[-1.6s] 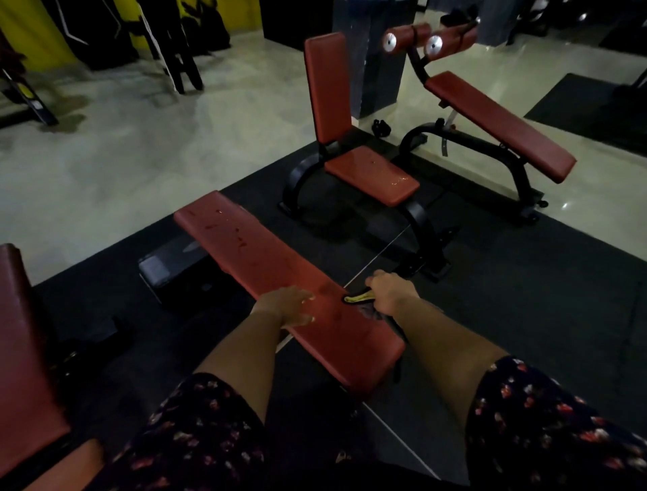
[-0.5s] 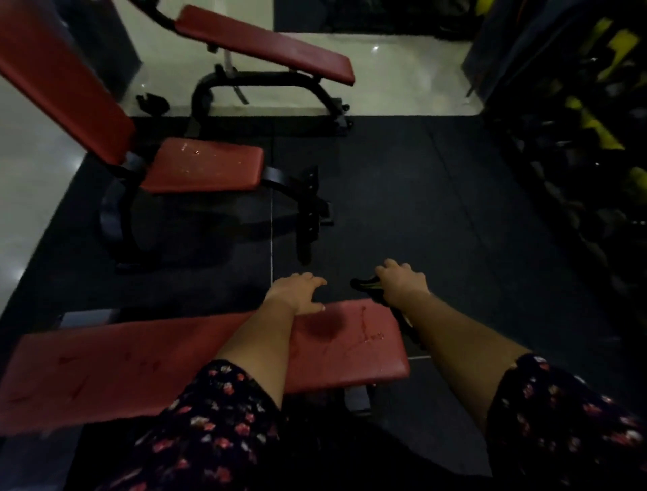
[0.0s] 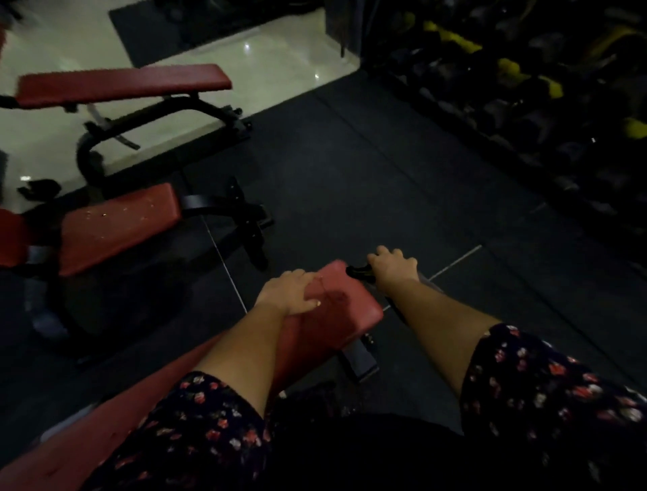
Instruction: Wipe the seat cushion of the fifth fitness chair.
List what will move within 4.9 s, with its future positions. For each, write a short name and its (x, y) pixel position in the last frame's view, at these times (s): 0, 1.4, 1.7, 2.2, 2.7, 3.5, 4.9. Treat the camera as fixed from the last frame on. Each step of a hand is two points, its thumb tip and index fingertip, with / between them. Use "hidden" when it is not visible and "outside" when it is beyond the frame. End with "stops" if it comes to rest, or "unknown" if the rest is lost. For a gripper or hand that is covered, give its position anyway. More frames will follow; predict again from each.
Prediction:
gray and yellow cleaning cloth: (380, 277) (342, 268) (343, 271) (360, 294) (363, 313) (367, 354) (318, 298)
left hand: (318, 304)/(319, 275) (301, 305)/(306, 281) (300, 305)/(305, 288) (300, 305)/(306, 287) (301, 304)/(305, 288) (286, 308)/(288, 294) (278, 317)/(284, 300)
right hand: (378, 279)/(374, 264) (331, 269)/(328, 251) (319, 273)/(327, 258) (345, 294)/(345, 278) (345, 306)/(349, 292) (346, 360)/(350, 341) (300, 295)/(300, 282)

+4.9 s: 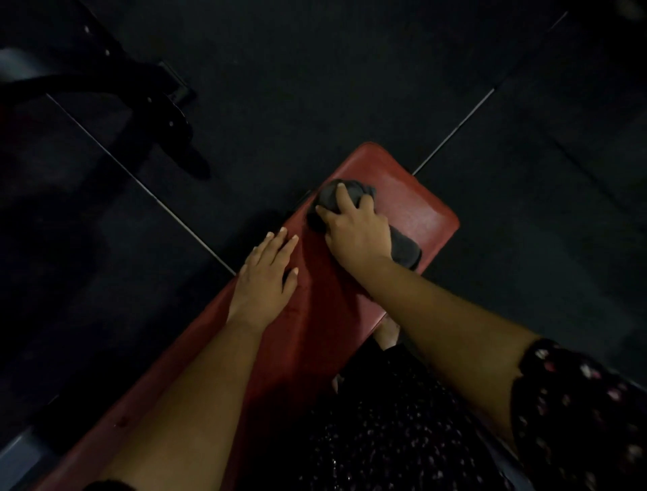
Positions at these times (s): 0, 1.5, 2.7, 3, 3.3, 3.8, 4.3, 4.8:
gray and yellow cleaning cloth: (360, 222) (358, 301) (368, 304) (358, 317) (289, 250) (349, 360) (261, 270) (314, 364)
left hand: (292, 269)/(291, 236) (259, 318)/(257, 286) (258, 337)/(229, 319) (270, 361)/(235, 352) (267, 368)/(238, 353) (242, 407)/(209, 404) (241, 417)/(210, 408) (238, 415)/(205, 411)
right hand: (326, 223)/(316, 200) (344, 325)/(323, 292) (376, 347)/(342, 339) (366, 338)/(340, 351) (264, 271)/(237, 270) (356, 389)/(333, 389) (247, 292)/(218, 288) (314, 389)/(295, 401)

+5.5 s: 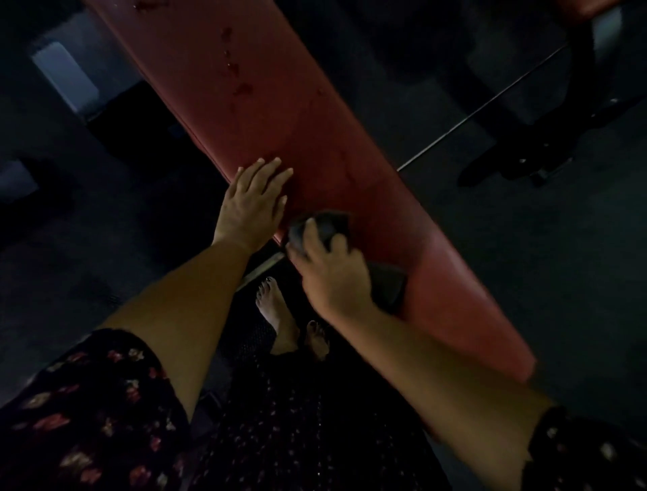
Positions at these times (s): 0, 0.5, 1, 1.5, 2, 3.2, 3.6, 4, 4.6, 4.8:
gray and yellow cleaning cloth: (340, 257) (415, 194) (283, 254) (401, 166) (270, 213) (354, 104) (253, 140) (320, 84) (184, 79) (229, 39)
left hand: (280, 197)/(283, 168) (268, 180)/(265, 148) (252, 155)/(254, 131) (252, 159)/(254, 132) (216, 133)/(216, 110) (215, 129)/(218, 104) (186, 128)/(194, 96) (236, 119)/(204, 108) (303, 151)/(290, 117) (289, 135)/(253, 102)
right hand: (309, 272)/(296, 243) (392, 199)/(380, 172) (255, 279)/(240, 253) (375, 162)/(368, 137) (232, 231)/(223, 217) (331, 92)/(322, 68) (227, 160)/(228, 155) (298, 78)/(281, 53) (191, 115)/(167, 131) (226, 67)/(196, 74)

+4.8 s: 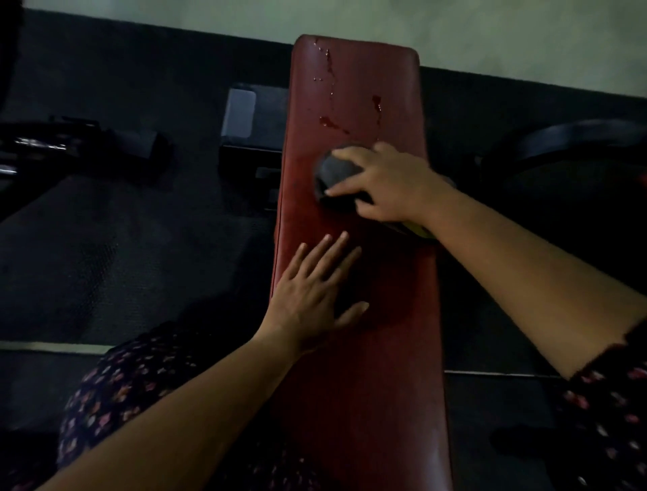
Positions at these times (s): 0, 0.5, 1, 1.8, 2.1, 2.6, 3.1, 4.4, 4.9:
gray and yellow cleaning cloth: (374, 186) (396, 152) (396, 140) (334, 95) (410, 108) (422, 115) (354, 58) (359, 33) (431, 109)
left hand: (363, 298)/(353, 243) (359, 249)/(333, 201) (347, 224)/(328, 177) (361, 194)/(353, 152) (360, 186)/(351, 145) (355, 139)/(327, 97) (355, 141)/(342, 112) stops
right hand: (353, 202)/(324, 189) (362, 167)/(341, 150) (372, 155)/(350, 139) (309, 110)/(287, 106) (394, 123)/(376, 108) (417, 138)/(400, 95) (336, 66)/(316, 18) (339, 31)/(322, 21) (431, 104)/(432, 73)

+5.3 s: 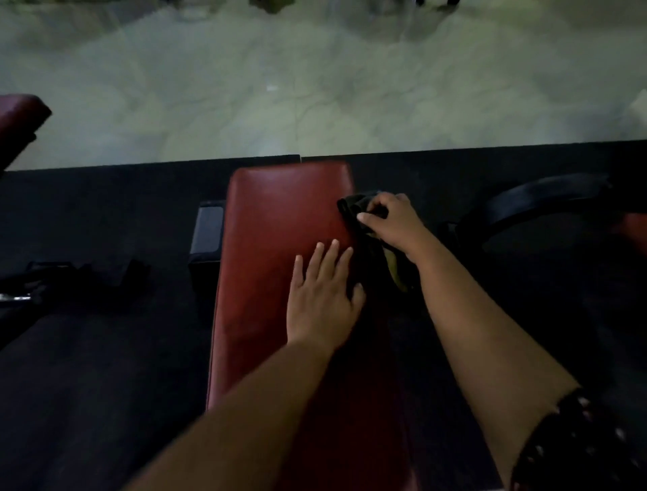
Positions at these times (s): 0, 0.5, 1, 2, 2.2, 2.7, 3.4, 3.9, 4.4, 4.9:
gray and yellow cleaning cloth: (382, 233) (384, 255) (382, 257) (396, 343) (399, 346) (399, 355) outside outside outside outside
left hand: (359, 277)/(350, 238) (360, 281)/(346, 245) (360, 281)/(346, 244) (355, 316)/(346, 273) (348, 334)/(344, 297) (348, 329)/(348, 286) (368, 346)/(371, 305) (371, 357)/(373, 311) (382, 407)/(402, 363) (395, 489)/(414, 430)
right hand: (359, 210)/(367, 208) (363, 233)/(364, 224) (370, 243)/(366, 224) (390, 320)/(388, 290) (391, 345)/(387, 305) (391, 335)/(397, 303) (421, 432)/(419, 397) outside outside outside

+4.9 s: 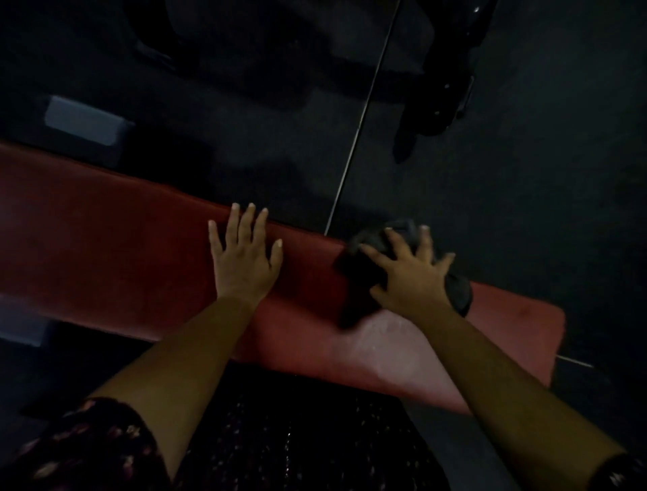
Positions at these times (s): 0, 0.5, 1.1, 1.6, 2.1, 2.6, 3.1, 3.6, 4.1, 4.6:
gray and yellow cleaning cloth: (408, 263) (414, 272) (479, 302) (548, 331) (558, 337) (560, 362) (554, 389) (528, 427) (482, 426) (450, 432)
left hand: (277, 241)/(259, 212) (342, 267)/(335, 237) (352, 266)/(342, 236) (453, 318)/(456, 282) (476, 336)/(496, 300) (516, 342)/(541, 308) (515, 343)/(541, 317) (502, 372)/(537, 370) (474, 389)/(503, 389) (456, 393)/(478, 388)
right hand: (376, 289)/(367, 246) (390, 289)/(386, 247) (470, 286)/(459, 261) (537, 308)/(534, 281) (556, 319)/(549, 288) (565, 339)/(572, 304) (562, 365)/(570, 333) (554, 404)/(562, 386) (507, 429)/(531, 424) (473, 433)/(500, 429)

